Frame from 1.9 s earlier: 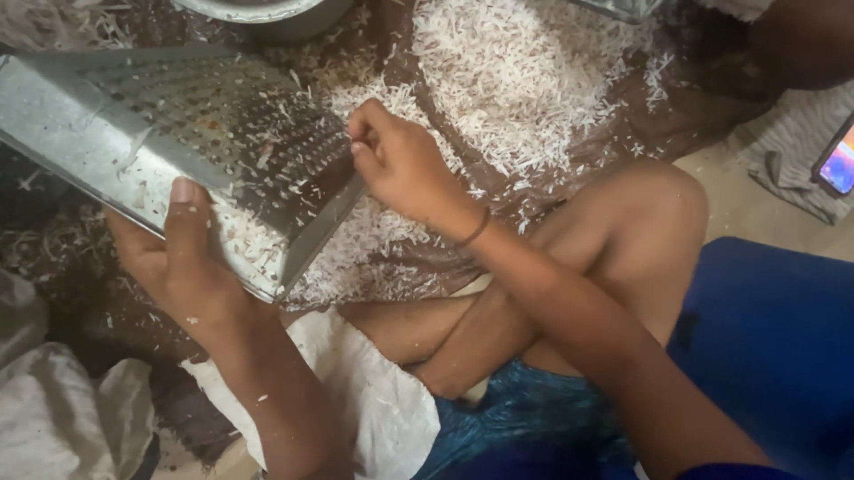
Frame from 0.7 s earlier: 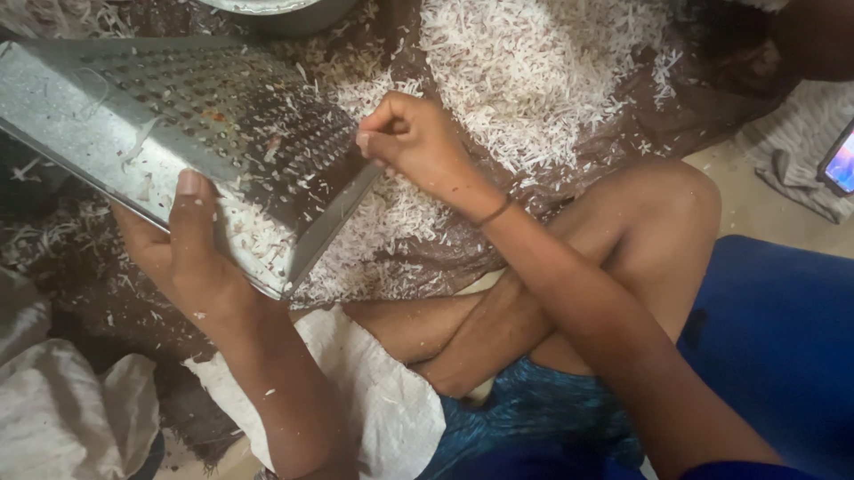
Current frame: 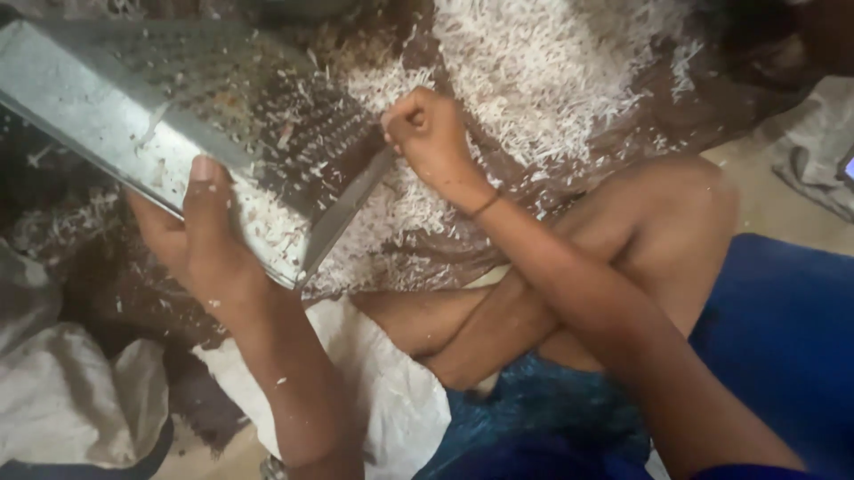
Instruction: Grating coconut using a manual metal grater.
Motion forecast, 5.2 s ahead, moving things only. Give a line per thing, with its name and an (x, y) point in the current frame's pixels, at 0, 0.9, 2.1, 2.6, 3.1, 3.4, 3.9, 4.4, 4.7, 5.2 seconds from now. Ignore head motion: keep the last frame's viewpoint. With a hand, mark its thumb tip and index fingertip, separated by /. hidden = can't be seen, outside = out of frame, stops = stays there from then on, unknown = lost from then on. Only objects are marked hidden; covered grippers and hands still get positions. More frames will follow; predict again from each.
metal box grater: (207, 127) (208, 138) (216, 137) (210, 140) (209, 139) (213, 145) (201, 135) (196, 137) (201, 149) (210, 144)
small coconut scrap: (387, 129) (374, 128) (365, 129) (366, 128) (367, 136) (367, 135) (366, 134) (371, 141) (367, 145) (366, 134)
left hand: (206, 169)/(142, 137) (203, 173)/(165, 140) (209, 169)/(168, 138) (208, 170)/(166, 139) (207, 171)/(167, 140) (203, 172)/(158, 140) (203, 168)/(161, 133) (201, 167)/(164, 135) (201, 173)/(166, 140) (211, 168)/(171, 139)
right hand: (389, 123)/(386, 125) (374, 123)/(373, 122) (373, 124)/(370, 125) (369, 123)/(372, 129) (373, 126)/(372, 130) (373, 126)/(372, 130) (369, 131)/(367, 132) (376, 132)/(370, 134) (376, 134)/(366, 134) (379, 127)/(368, 125)

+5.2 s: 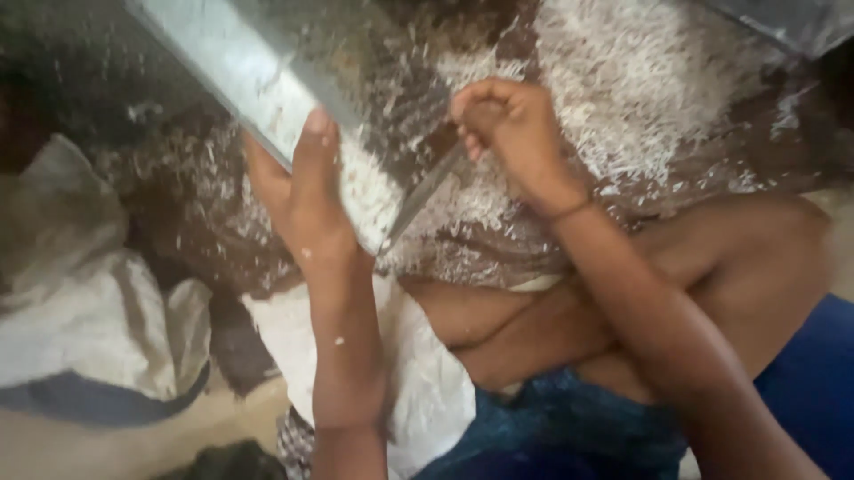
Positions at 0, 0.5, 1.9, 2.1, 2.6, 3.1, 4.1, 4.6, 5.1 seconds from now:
metal box grater: (320, 91) (323, 85) (336, 108) (329, 111) (307, 78) (294, 90) (280, 91) (274, 89) (283, 91)
left hand: (320, 113)/(283, 79) (322, 117)/(292, 82) (326, 118)/(296, 82) (326, 120)/(301, 87) (329, 107)/(307, 71) (331, 113)/(317, 83) (318, 117)/(305, 82) stops
right hand: (467, 106)/(457, 102) (461, 111)/(453, 104) (468, 110)/(460, 104) (466, 107)/(458, 104) outside outside unknown

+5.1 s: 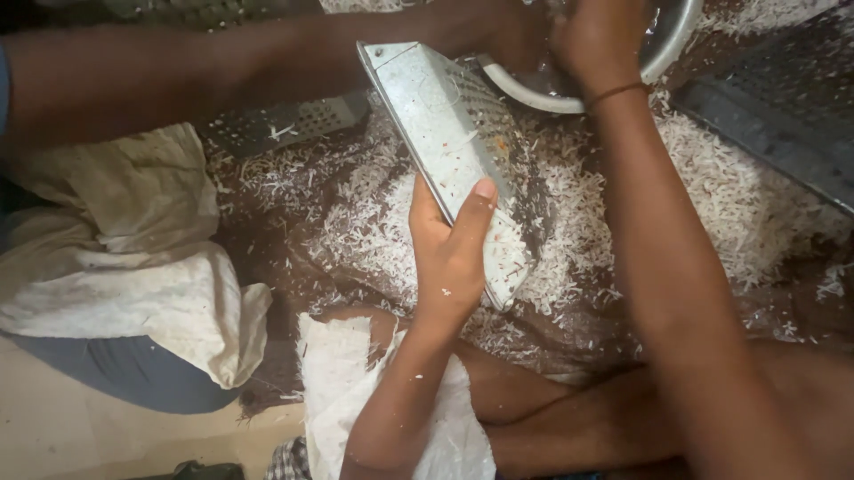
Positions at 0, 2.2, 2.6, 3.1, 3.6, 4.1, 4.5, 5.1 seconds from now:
metal box grater: (456, 157) (462, 161) (454, 175) (457, 179) (452, 171) (452, 155) (462, 167) (475, 166)
brown-skinned coconut half: hidden hidden (613, 228) (560, 219) (550, 230) (536, 223) (565, 231) (628, 254)
left hand: (486, 184)/(473, 153) (488, 187)/(474, 154) (463, 197)/(446, 155) (464, 190)/(451, 154) (461, 190)/(446, 147) (473, 188)/(461, 151) (485, 194)/(464, 151) (484, 183)/(464, 142)

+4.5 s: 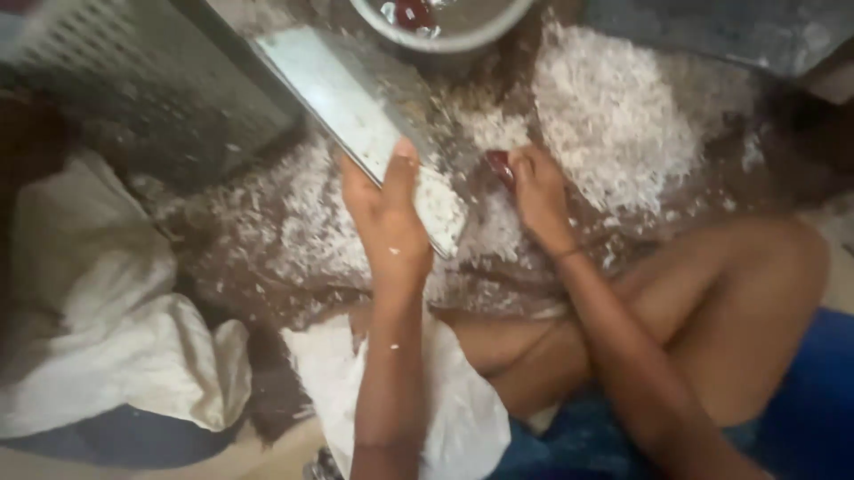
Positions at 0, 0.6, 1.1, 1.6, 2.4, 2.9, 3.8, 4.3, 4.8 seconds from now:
metal box grater: (376, 131) (388, 127) (419, 124) (392, 139) (372, 134) (387, 133) (355, 145) (364, 143) (384, 132)
brown-skinned coconut half: (503, 168) (559, 169) (568, 146) (529, 130) (491, 170) (494, 147) (453, 127) (454, 203) (486, 168)
left hand: (404, 149)/(375, 117) (400, 139)/(373, 108) (411, 135)/(380, 93) (403, 149)/(368, 128) (410, 159)/(393, 133) (414, 155)/(390, 127) (350, 171)/(338, 143) (381, 172)/(368, 143) (382, 180)/(370, 152)
right hand: (511, 147)/(504, 143) (584, 133)/(562, 125) (613, 110)/(559, 115) (536, 121)/(538, 117) (507, 157)/(508, 149) (508, 139)/(507, 136) (464, 132)/(464, 131) (464, 192)/(468, 183) (491, 172)/(489, 157)

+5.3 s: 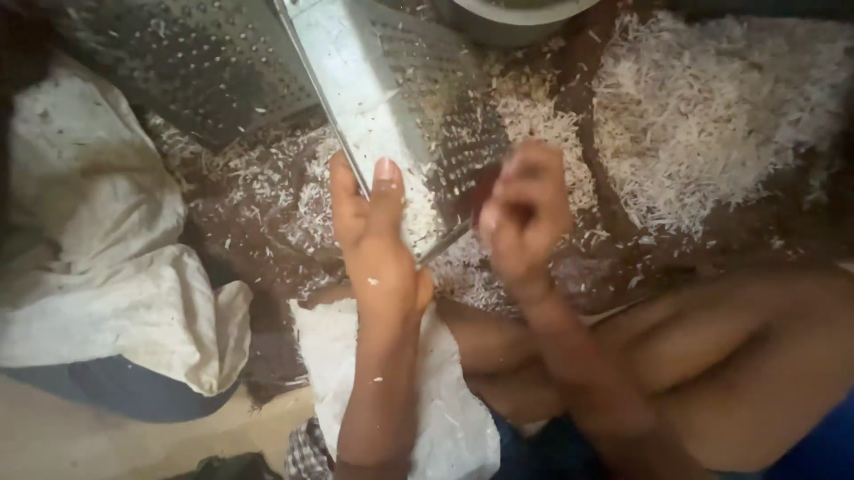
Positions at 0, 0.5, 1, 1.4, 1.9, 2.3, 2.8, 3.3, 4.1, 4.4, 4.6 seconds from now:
metal box grater: (398, 109) (393, 118) (401, 114) (387, 121) (382, 114) (367, 101) (375, 96) (378, 98) (387, 108) (410, 119) (422, 122)
brown-skinned coconut half: (490, 191) (516, 122) (509, 136) (498, 139) (520, 123) (487, 143) (502, 113) (511, 112) (524, 125) (616, 128) (607, 166)
left hand: (387, 162)/(367, 123) (384, 165)/(351, 133) (389, 165)/(360, 128) (383, 168)/(357, 132) (381, 163)/(346, 139) (375, 158)/(357, 131) (368, 154)/(336, 132) (376, 149)/(350, 116) (378, 149)/(359, 110) (402, 154)/(382, 106) (426, 163)/(404, 117)
right hand: (504, 177)/(505, 175) (508, 119)/(511, 128) (501, 114)/(505, 121) (499, 133)/(505, 147) (516, 111)/(516, 130) (494, 141)/(494, 149) (497, 114)/(500, 130) (508, 102)/(510, 121) (528, 103)/(536, 113) (668, 103)/(635, 95) (672, 136)/(635, 122)

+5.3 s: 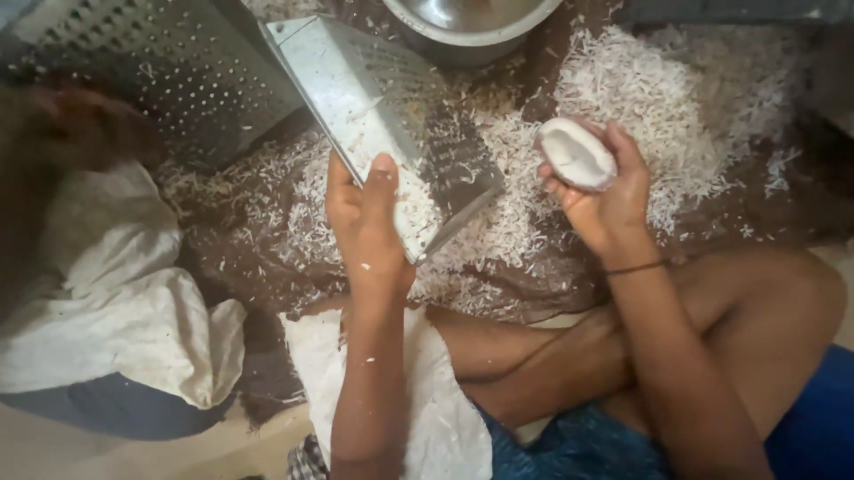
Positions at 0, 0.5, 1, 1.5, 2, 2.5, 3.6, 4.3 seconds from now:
metal box grater: (387, 127) (385, 128) (382, 126) (377, 128) (369, 131) (353, 132) (350, 139) (357, 122)
brown-skinned coconut half: (576, 153) (552, 158) (556, 162) (540, 156) (504, 171) (472, 193) (471, 151) (455, 170)
left hand: (387, 161)/(367, 123) (383, 160)/(364, 121) (386, 163)/(368, 124) (371, 160)/(355, 127) (347, 159)/(332, 124) (317, 156)/(323, 126) (326, 164)/(325, 136) (340, 154)/(334, 126)
right hand: (614, 125)/(566, 122) (585, 139)/(547, 129) (598, 134)/(562, 135) (565, 143)/(546, 132) (526, 159)/(507, 152) (480, 195)/(477, 165) (475, 165)/(467, 147) (474, 180)/(470, 150)

